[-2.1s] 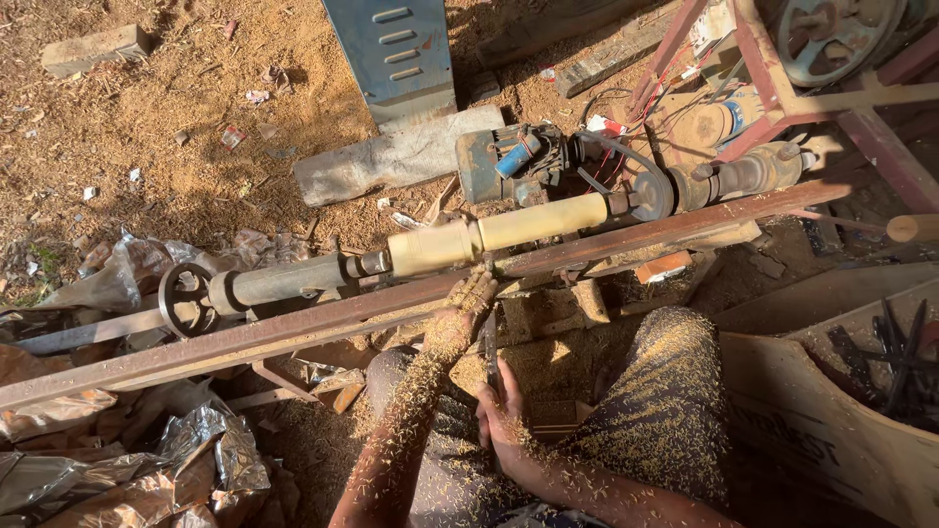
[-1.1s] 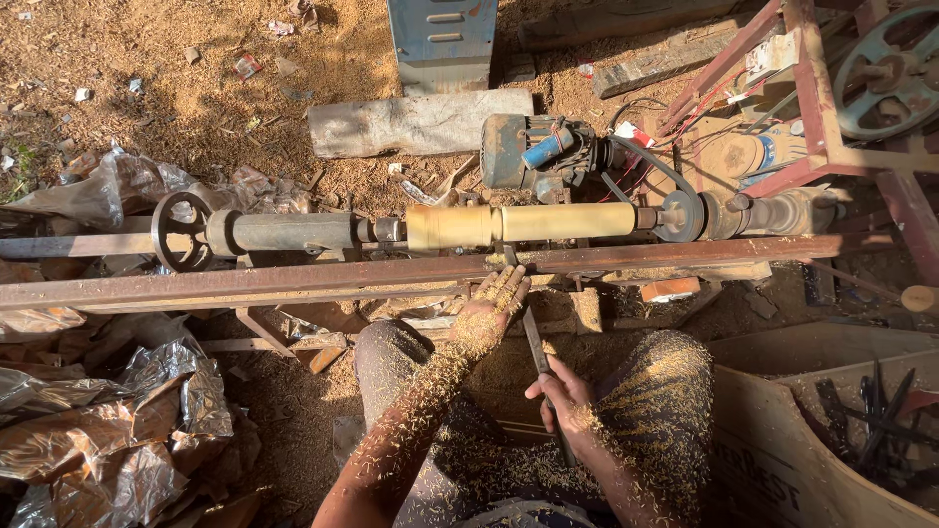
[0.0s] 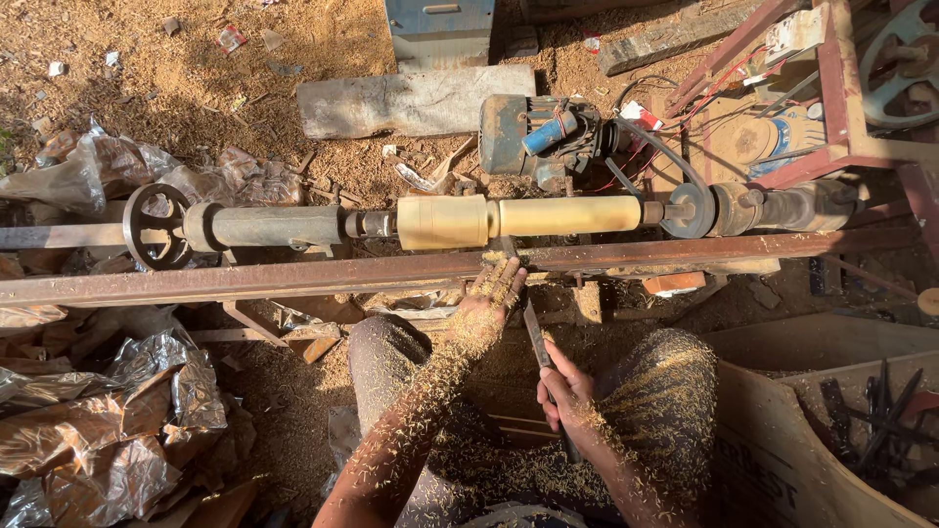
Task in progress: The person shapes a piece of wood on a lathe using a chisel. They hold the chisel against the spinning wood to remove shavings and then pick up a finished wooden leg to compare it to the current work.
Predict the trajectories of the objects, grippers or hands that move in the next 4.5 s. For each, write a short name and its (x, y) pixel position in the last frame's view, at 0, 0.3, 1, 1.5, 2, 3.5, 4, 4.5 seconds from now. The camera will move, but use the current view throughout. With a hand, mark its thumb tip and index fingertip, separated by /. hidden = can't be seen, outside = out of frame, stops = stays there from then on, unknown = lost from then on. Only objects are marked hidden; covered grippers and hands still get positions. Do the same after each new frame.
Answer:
long metal chisel: (538, 346) (522, 348) (489, 348) (483, 349) (470, 355) (524, 362) (502, 357) (482, 356)
left hand: (499, 299)/(519, 270) (480, 300)/(492, 259) (469, 300)/(480, 271) (468, 301)/(496, 269) (471, 312)/(492, 277) (469, 319)/(488, 277) (466, 303)/(483, 266) (452, 294)/(478, 262)
right hand: (545, 373)/(547, 338) (523, 374)/(527, 340) (481, 366)/(493, 349) (476, 365)/(461, 373) (455, 380)/(441, 367) (533, 402)/(541, 370) (499, 392)/(487, 394) (473, 391)/(461, 400)

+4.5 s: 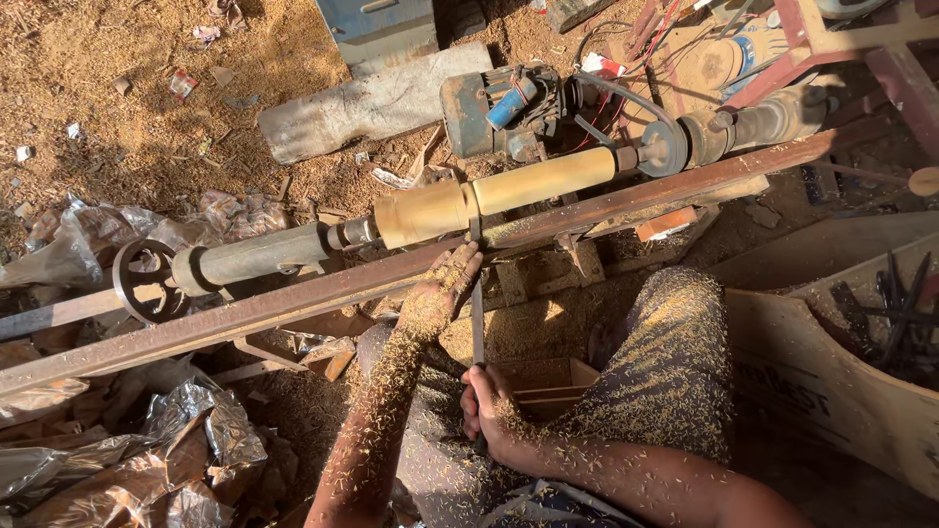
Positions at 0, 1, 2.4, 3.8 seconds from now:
long metal chisel: (478, 334) (503, 328) (554, 297) (531, 314)
left hand: (437, 280)/(457, 243) (443, 271)/(476, 244) (470, 272)/(493, 242) (483, 270)/(495, 236)
right hand: (474, 371)/(466, 381) (510, 365)/(506, 345) (580, 324)/(569, 297) (549, 346)/(539, 317)

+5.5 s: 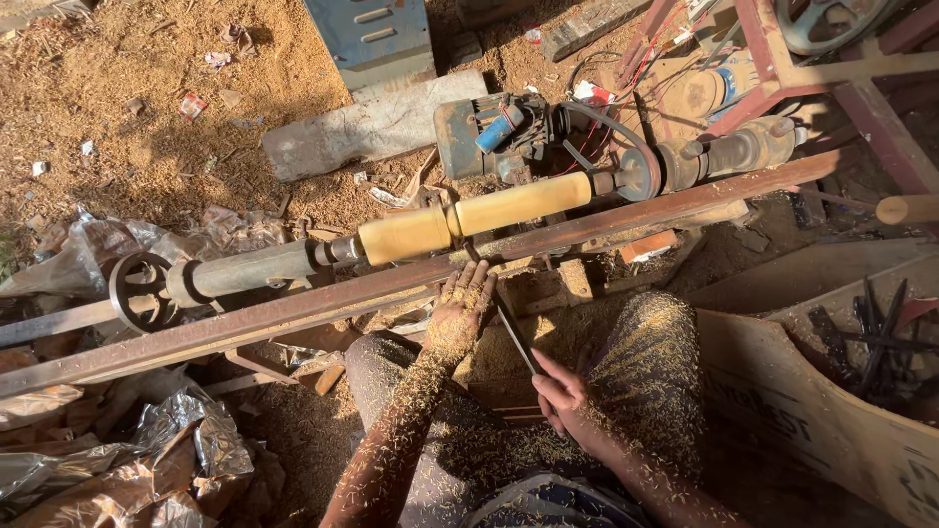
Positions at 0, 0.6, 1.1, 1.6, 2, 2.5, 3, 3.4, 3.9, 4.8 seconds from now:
long metal chisel: (521, 346) (485, 344) (518, 332) (542, 311) (548, 292) (549, 290) (551, 292) (550, 294) (530, 313) (504, 338)
left hand: (480, 301)/(486, 269) (458, 306)/(466, 265) (473, 287)/(484, 255) (487, 282)/(484, 256) (476, 285)/(481, 248) (499, 279)/(484, 247) (498, 277)/(486, 246) (487, 277)/(482, 247) (455, 286)/(464, 254) (440, 290)/(458, 255)
right hand: (537, 379)/(533, 346) (488, 387)/(500, 350) (529, 370)/(531, 332) (571, 341)/(557, 309) (583, 319)/(568, 291) (584, 316)/(569, 290) (583, 315)/(568, 289) (581, 319)/(566, 292) (556, 347)/(543, 312) (515, 378)/(521, 340)

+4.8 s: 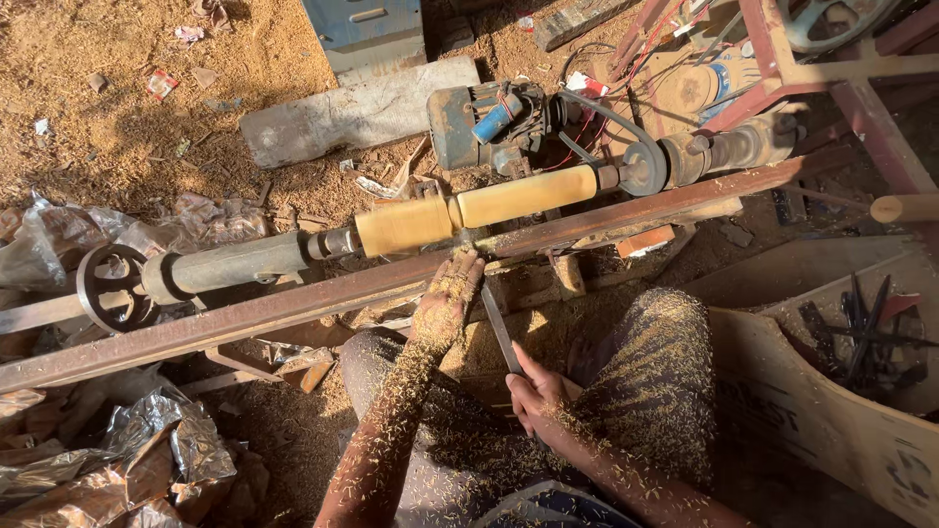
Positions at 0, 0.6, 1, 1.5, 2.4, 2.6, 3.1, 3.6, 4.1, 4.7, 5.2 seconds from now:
long metal chisel: (503, 339) (487, 344) (477, 348) (486, 351) (487, 337) (487, 340) (492, 337) (501, 338) (516, 337) (528, 333) (538, 328)
left hand: (439, 287)/(459, 252) (441, 295)/(454, 254) (440, 298)/(453, 255) (437, 302)/(456, 255) (456, 291)/(466, 252) (456, 289)/(468, 251) (455, 289)/(467, 250) (458, 300)/(463, 259) (467, 300)/(468, 261) (478, 303)/(477, 257) (484, 302)/(483, 259)
right hand: (514, 381)/(520, 342) (488, 385)/(502, 351) (473, 393)/(488, 357) (476, 398)/(496, 359) (482, 366)/(476, 373) (481, 364)/(472, 370) (491, 364)/(481, 371) (504, 372)/(501, 353) (525, 372)/(525, 342) (544, 368)/(540, 337) (558, 358)/(550, 331)

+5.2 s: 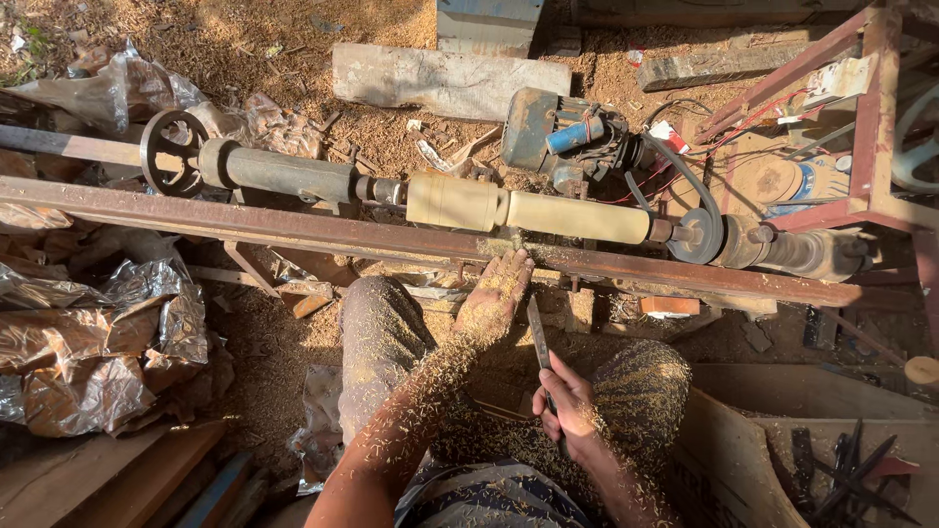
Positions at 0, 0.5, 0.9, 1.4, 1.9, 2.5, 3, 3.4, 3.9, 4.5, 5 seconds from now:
long metal chisel: (538, 339) (544, 339) (546, 338) (567, 338) (573, 341) (579, 343) (585, 345) (587, 348) (593, 347) (599, 350) (601, 350)
left hand: (497, 294)/(512, 255) (486, 282)/(507, 254) (482, 274)/(512, 247) (511, 296)/(516, 251) (519, 299)/(528, 252) (510, 279)/(540, 250) (507, 275)/(543, 253) (542, 300)/(566, 268) (526, 283)/(553, 251) (562, 303)/(579, 269) (560, 303)/(581, 272)
right hand: (546, 375)/(549, 347) (555, 373)/(553, 345) (556, 373)/(557, 343) (578, 368)/(576, 340) (584, 371)/(583, 341) (590, 372)/(588, 344) (595, 377)/(596, 347) (600, 380)/(599, 351) (605, 382)/(604, 353) (613, 383)/(612, 355) (618, 385)/(617, 356)

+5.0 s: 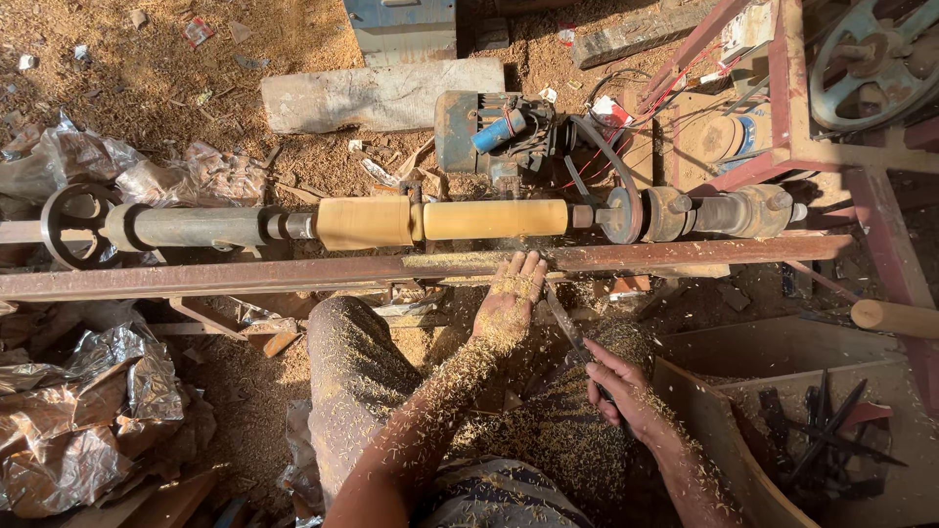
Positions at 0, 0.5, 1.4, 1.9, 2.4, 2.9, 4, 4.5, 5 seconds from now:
long metal chisel: (572, 336) (578, 335) (587, 336) (589, 336) (590, 336) (591, 336) (600, 338) (607, 339) (609, 340)
left hand: (525, 296)/(540, 261) (532, 295)/(547, 263) (546, 299)/(555, 262) (547, 298)/(557, 262) (543, 300)/(559, 263) (545, 298)/(562, 262) (530, 273)/(550, 248) (539, 276)/(556, 251) (543, 280)/(559, 252)
right hand: (592, 369)/(589, 339) (598, 370)/(594, 340) (608, 370)/(603, 343) (611, 372)/(605, 346) (613, 373)/(607, 346) (613, 374)/(608, 347) (621, 374)/(617, 348) (626, 375)/(623, 347) (628, 373)/(624, 345)

